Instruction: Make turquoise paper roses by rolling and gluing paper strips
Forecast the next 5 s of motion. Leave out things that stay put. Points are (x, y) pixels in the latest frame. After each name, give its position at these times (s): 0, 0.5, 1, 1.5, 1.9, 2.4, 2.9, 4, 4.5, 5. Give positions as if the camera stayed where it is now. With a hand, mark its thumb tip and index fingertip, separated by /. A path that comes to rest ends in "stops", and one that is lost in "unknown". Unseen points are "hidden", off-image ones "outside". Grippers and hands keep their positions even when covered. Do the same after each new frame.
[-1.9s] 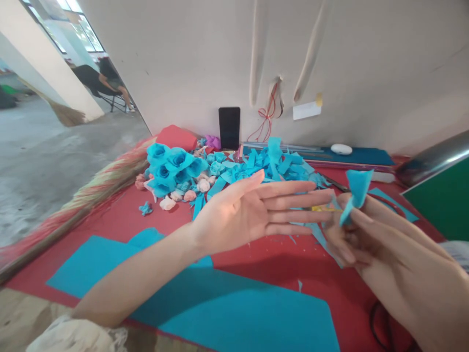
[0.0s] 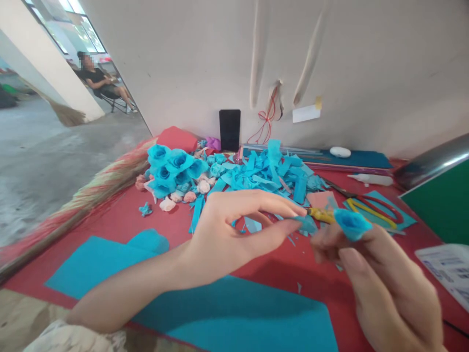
turquoise paper rose on a thin stick: (353, 225) (342, 276) (373, 245) (309, 220) (305, 214) (333, 267) (337, 256) (322, 239) (320, 235) (320, 230)
turquoise paper petal: (306, 225) (303, 228) (286, 205) (292, 216) (296, 224) (302, 234) (306, 221) (302, 231) hidden hidden
left hand: (295, 227)/(308, 230) (291, 227)/(303, 236) (258, 197)/(277, 225) (304, 241)/(312, 251) (307, 245)/(316, 251) (320, 264)/(319, 254) (319, 264)/(325, 241) (310, 249)/(314, 190) (317, 246)/(320, 191) (318, 249)/(309, 200)
right hand: (334, 246)/(320, 245) (332, 258)/(306, 257) (324, 241)/(308, 253) (304, 252)/(293, 290) (297, 249)/(291, 268) (301, 241)/(296, 248) (315, 247)/(304, 255) (307, 242)/(296, 251) (307, 244)/(321, 272) (310, 242)/(303, 250)

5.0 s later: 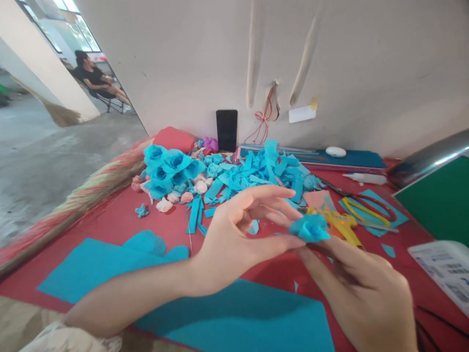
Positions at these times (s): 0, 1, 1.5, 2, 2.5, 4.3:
turquoise paper rose on a thin stick: (311, 229) (326, 242) (330, 241) (333, 241) (332, 241) (317, 248)
left hand: (309, 247)/(300, 199) (316, 265)/(313, 226) (326, 258)/(350, 245) (332, 255)/(353, 253) (331, 261)/(352, 248) (337, 275)/(336, 260)
right hand: (302, 241)/(296, 249) (303, 257)/(293, 263) (307, 256)/(290, 250) (316, 254)/(296, 260) (304, 258)/(290, 254) (336, 268)/(333, 296)

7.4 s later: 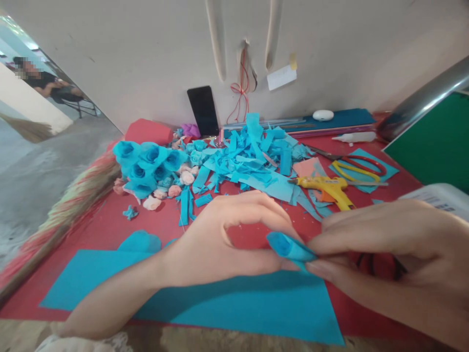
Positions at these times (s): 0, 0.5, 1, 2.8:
turquoise paper rose on a thin stick: (289, 248) (287, 243) (279, 231) (239, 174)
yellow hot glue gun: (331, 189) (331, 189) (331, 189) (344, 174)
left hand: (297, 273)/(303, 258) (295, 264)/(304, 251) (284, 248)/(288, 237) (258, 192)/(247, 180)

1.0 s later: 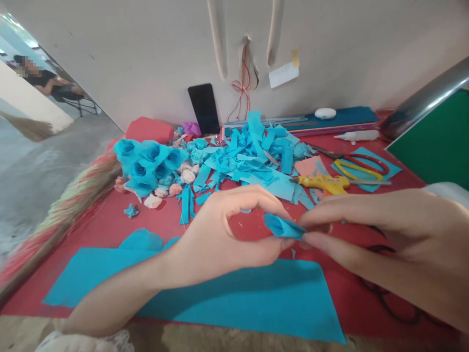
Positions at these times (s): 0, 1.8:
turquoise paper rose on a thin stick: (284, 228) (244, 167)
yellow hot glue gun: (331, 186) (346, 173)
left hand: (288, 245)/(293, 234) (264, 185)/(253, 172)
right hand: (316, 216)/(310, 245) (342, 179)/(347, 186)

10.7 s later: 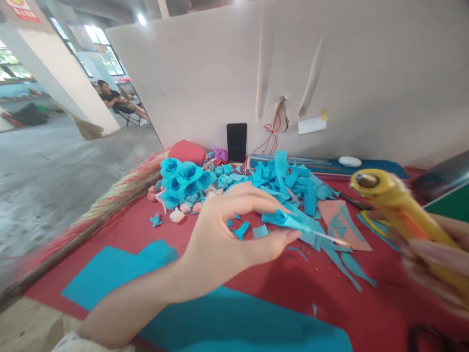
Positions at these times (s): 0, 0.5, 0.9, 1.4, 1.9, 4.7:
turquoise paper rose on a thin stick: (282, 220) (280, 210) (297, 229) (316, 257) (332, 271) (342, 288)
left hand: (296, 233)/(293, 227) (290, 221)/(281, 218) (304, 241)/(295, 232) (321, 272)/(320, 263) (336, 290)/(345, 280) (341, 308)/(356, 295)

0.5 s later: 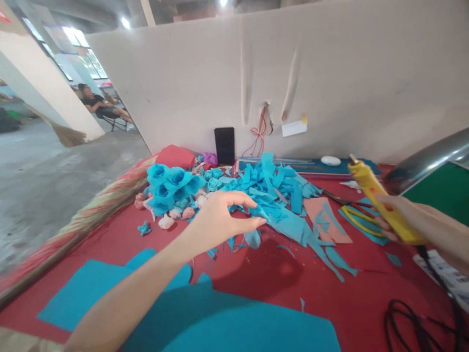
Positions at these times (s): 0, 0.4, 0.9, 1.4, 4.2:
turquoise paper rose on a thin stick: (256, 210) (269, 226) (284, 250) (297, 262) (304, 276)
left hand: (265, 220)/(258, 218) (274, 237)/(268, 230) (288, 264)/(287, 256) (300, 278)/(306, 268) (303, 294)/(312, 280)

